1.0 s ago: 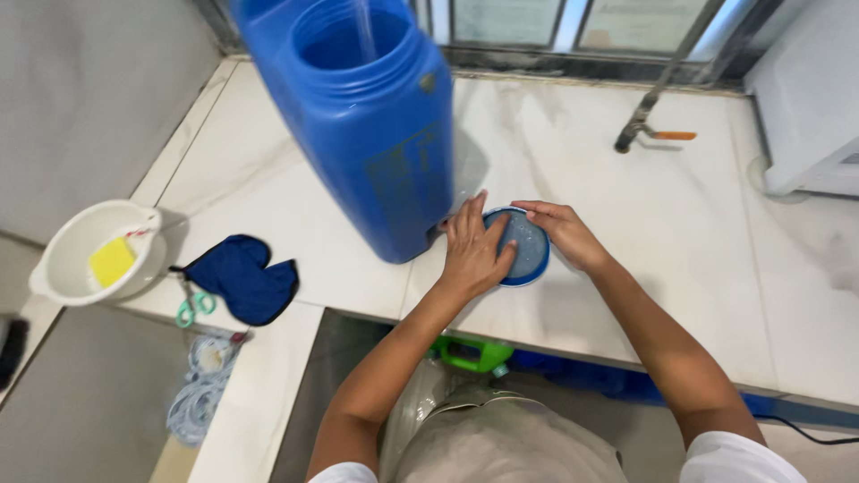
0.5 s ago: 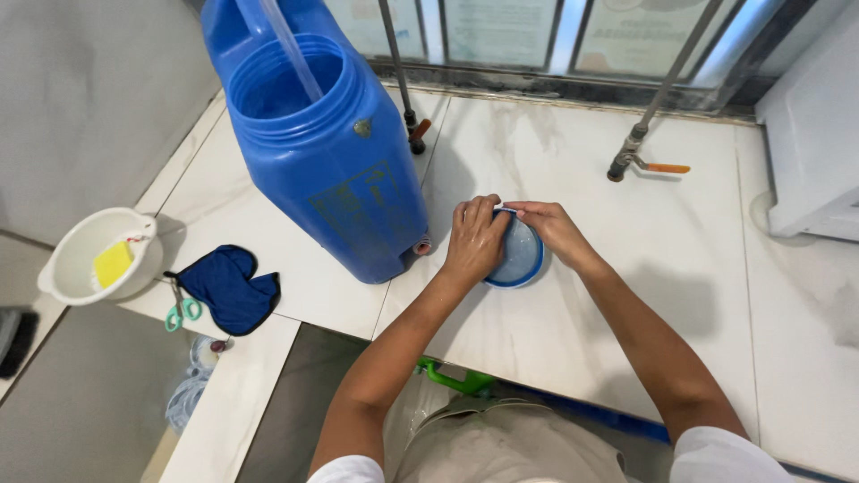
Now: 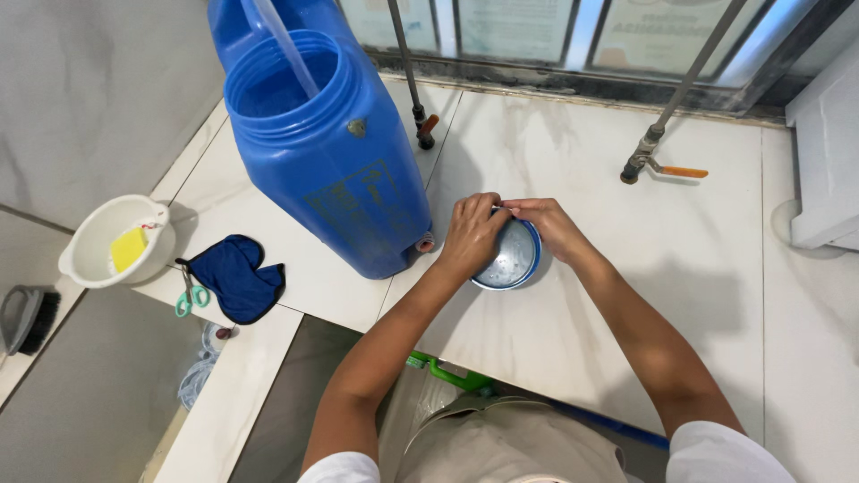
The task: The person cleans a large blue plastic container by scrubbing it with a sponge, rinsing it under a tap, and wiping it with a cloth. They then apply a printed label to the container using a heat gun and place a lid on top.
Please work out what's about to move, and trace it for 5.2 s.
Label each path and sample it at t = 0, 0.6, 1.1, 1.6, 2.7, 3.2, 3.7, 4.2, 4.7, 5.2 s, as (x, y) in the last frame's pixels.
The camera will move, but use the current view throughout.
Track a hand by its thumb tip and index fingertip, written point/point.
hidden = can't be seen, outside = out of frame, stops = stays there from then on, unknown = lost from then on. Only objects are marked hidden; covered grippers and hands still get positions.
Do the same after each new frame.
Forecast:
translucent white round inner lid: (507, 252) (486, 263) (244, 283) (150, 126) (179, 32) (184, 19) (189, 18) (192, 7) stops
left hand: (496, 222)/(509, 213) (474, 251)/(470, 251) (194, 293)/(211, 297) (135, 142)/(148, 144) (171, 55)/(190, 55) (164, 55)/(181, 46) (189, 59)/(211, 62) (210, 69)/(223, 63) (213, 72)/(226, 68) (213, 64)/(227, 67)
right hand: (516, 211)/(502, 208) (500, 206)/(491, 205) (398, 103)/(392, 105) (390, 117)/(384, 107) (397, 125)/(398, 94) (395, 125)/(400, 97) (395, 126)/(398, 104) (426, 131)/(411, 106) (440, 142)/(423, 97) (398, 134)/(387, 95)

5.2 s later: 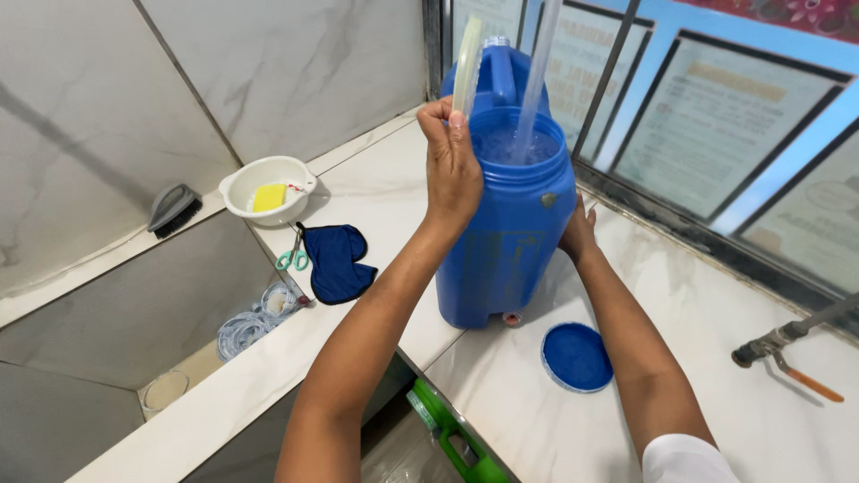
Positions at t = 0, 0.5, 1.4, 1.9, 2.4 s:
left hand: (456, 114)/(459, 118) (453, 113)/(457, 102) (451, 117)/(453, 87) stops
right hand: (532, 217)/(539, 182) (534, 216)/(540, 179) (550, 241)/(582, 212) (531, 226)/(560, 189) (563, 244)/(575, 206)

